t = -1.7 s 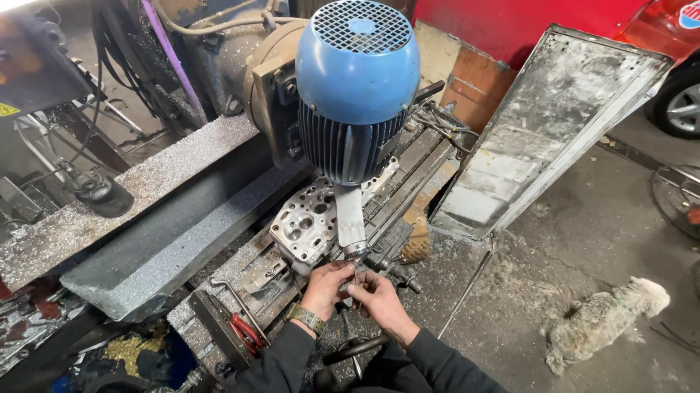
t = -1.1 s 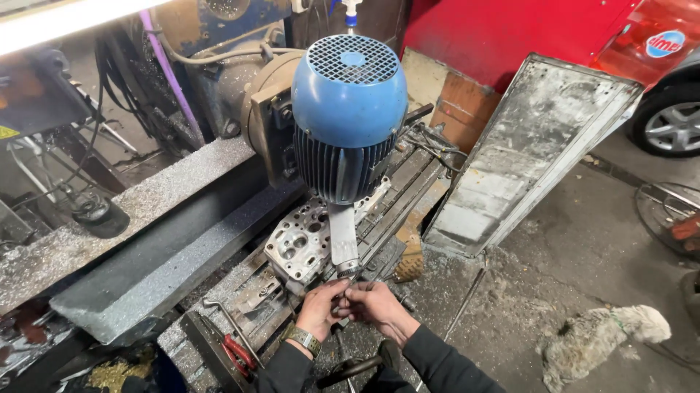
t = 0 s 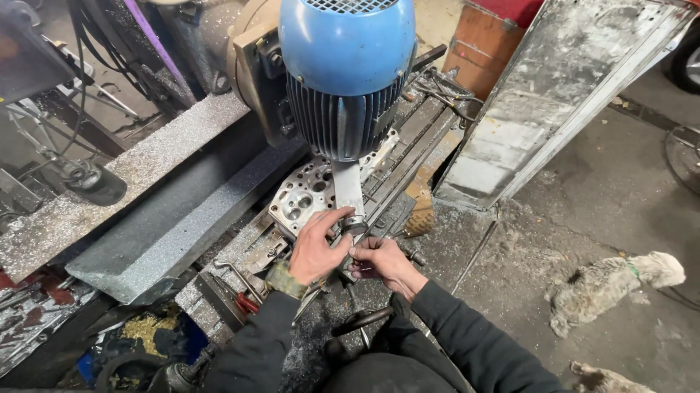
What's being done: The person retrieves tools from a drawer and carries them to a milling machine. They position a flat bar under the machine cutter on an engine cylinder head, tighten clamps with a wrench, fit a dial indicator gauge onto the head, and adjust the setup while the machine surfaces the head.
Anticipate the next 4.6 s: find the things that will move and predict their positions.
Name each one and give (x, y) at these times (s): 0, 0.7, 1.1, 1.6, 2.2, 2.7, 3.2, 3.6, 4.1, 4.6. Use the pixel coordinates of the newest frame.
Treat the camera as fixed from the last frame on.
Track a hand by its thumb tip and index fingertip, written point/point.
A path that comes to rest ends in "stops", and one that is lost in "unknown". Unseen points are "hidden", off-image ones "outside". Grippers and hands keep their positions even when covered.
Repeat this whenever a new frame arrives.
round dial indicator gauge: (355, 227) (354, 229) (354, 228) (349, 230) (349, 230) (349, 230) (349, 230) (336, 221) (327, 217) (326, 222)
flat metal bar arm: (348, 190) (348, 190) (348, 190) (348, 190) (348, 190) (348, 190) (348, 190) (344, 175) (341, 176) (339, 179)
small L-shaped hex key: (355, 242) hidden hidden (352, 247) (349, 249) (346, 250) (325, 254) (322, 252) (294, 247) (289, 259)
left hand: (346, 236)/(348, 209) (356, 229)/(357, 216) (352, 230)/(355, 216) (339, 249)/(347, 246) (345, 243)/(355, 241) (338, 248)/(352, 245) (325, 259)/(333, 255) (321, 262)/(327, 255) (293, 261)/(293, 253) (291, 271)/(285, 261)
right hand: (354, 250)/(354, 253) (352, 250)/(353, 248) (355, 247)/(352, 249) (355, 248)/(351, 255) (357, 257)/(351, 263) (350, 261)/(345, 274) (351, 245)/(345, 232) (349, 222)/(319, 208) (343, 221)/(320, 206) (336, 227)/(306, 205)

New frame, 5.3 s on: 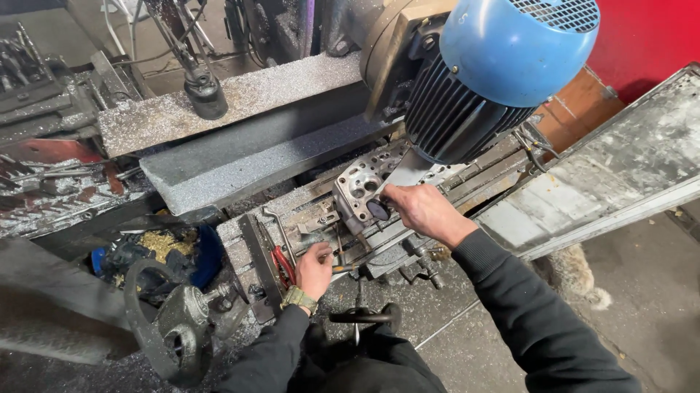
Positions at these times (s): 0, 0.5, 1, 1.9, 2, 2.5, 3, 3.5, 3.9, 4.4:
round dial indicator gauge: (377, 209) (382, 211) hidden hidden hidden (391, 220) (391, 220) (389, 211) (395, 215) (395, 209)
flat metal bar arm: (406, 174) (409, 176) (414, 175) (410, 189) (410, 189) (410, 189) (410, 189) (423, 173) (425, 179) (429, 180)
small black handwheel: (360, 318) (360, 318) (360, 318) (360, 318) (360, 318) (360, 318) (360, 318) (375, 322) (378, 321) (377, 315)
left hand: (330, 253)/(326, 241) (337, 238)/(337, 232) (342, 232)/(339, 234) (167, 150)/(168, 130) (161, 151)/(161, 133) (255, 204)/(276, 180) (329, 258)/(317, 236) (373, 305)/(365, 304) (377, 324)/(369, 317) (378, 313)/(370, 304)
right hand: (399, 201)/(384, 190) (399, 205)/(386, 196) (396, 216)/(378, 199) (216, 184)/(167, 136) (211, 183)/(160, 137) (267, 234)/(240, 206) (400, 234)/(385, 217) (406, 219)/(381, 190) (404, 208)/(386, 195) (402, 198)/(388, 188)

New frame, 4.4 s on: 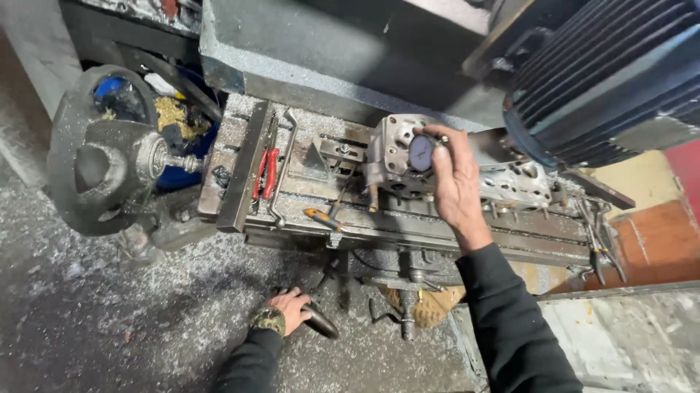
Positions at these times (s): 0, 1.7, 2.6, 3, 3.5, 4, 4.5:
round dial indicator gauge: (421, 153) (418, 188) (413, 180) (408, 178) (403, 181) (404, 183) (413, 183)
flat metal bar arm: (487, 146) (493, 186) (485, 170) (478, 172) (470, 171) (471, 164) (485, 171)
small black handwheel: (310, 316) (287, 314) (285, 314) (287, 314) (290, 320) (292, 314) (294, 320)
left hand: (311, 313)/(310, 299) (314, 327)/(311, 324) (320, 330)/(303, 334) (322, 319)/(310, 317) (325, 339)/(326, 331) (303, 332)/(308, 317) (308, 345)/(312, 319)
right hand: (439, 146)/(429, 127) (436, 181)/(423, 166) (432, 175)/(426, 162) (427, 176)/(420, 163) (426, 176)/(421, 163) (426, 180)/(421, 167) (437, 180)/(432, 165)

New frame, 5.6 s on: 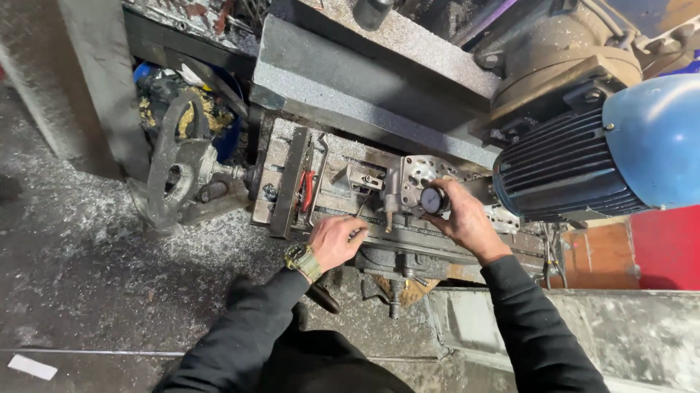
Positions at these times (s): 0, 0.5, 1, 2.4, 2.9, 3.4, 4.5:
flat metal bar arm: (480, 190) (467, 178) (462, 174) (464, 173) (477, 176) (480, 188) (466, 184)
left hand: (364, 233)/(363, 227) (395, 224)/(395, 189) (410, 213)/(420, 175) (409, 218)/(423, 179) (414, 218)/(419, 183) (411, 227)/(422, 187) (419, 219)/(416, 207)
right hand: (425, 218)/(435, 182) (423, 215)/(429, 180) (428, 212)/(436, 179) (432, 210)/(432, 174) (448, 215)/(453, 173) (451, 217)/(454, 186) (445, 220)/(449, 191)

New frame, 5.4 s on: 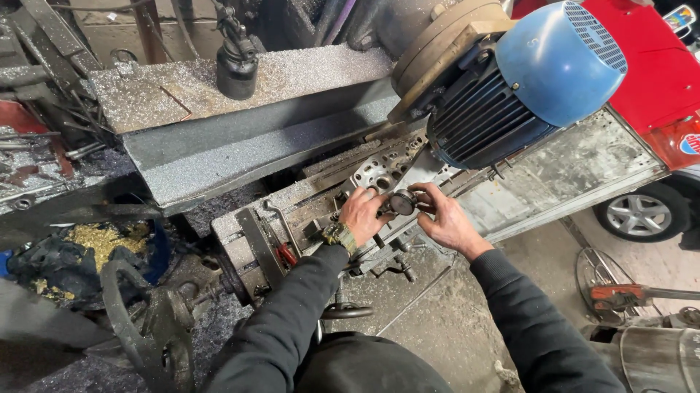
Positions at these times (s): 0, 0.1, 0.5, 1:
left hand: (393, 218)/(385, 202) (395, 222)/(385, 201) (388, 230)/(384, 202) (380, 235)/(384, 211)

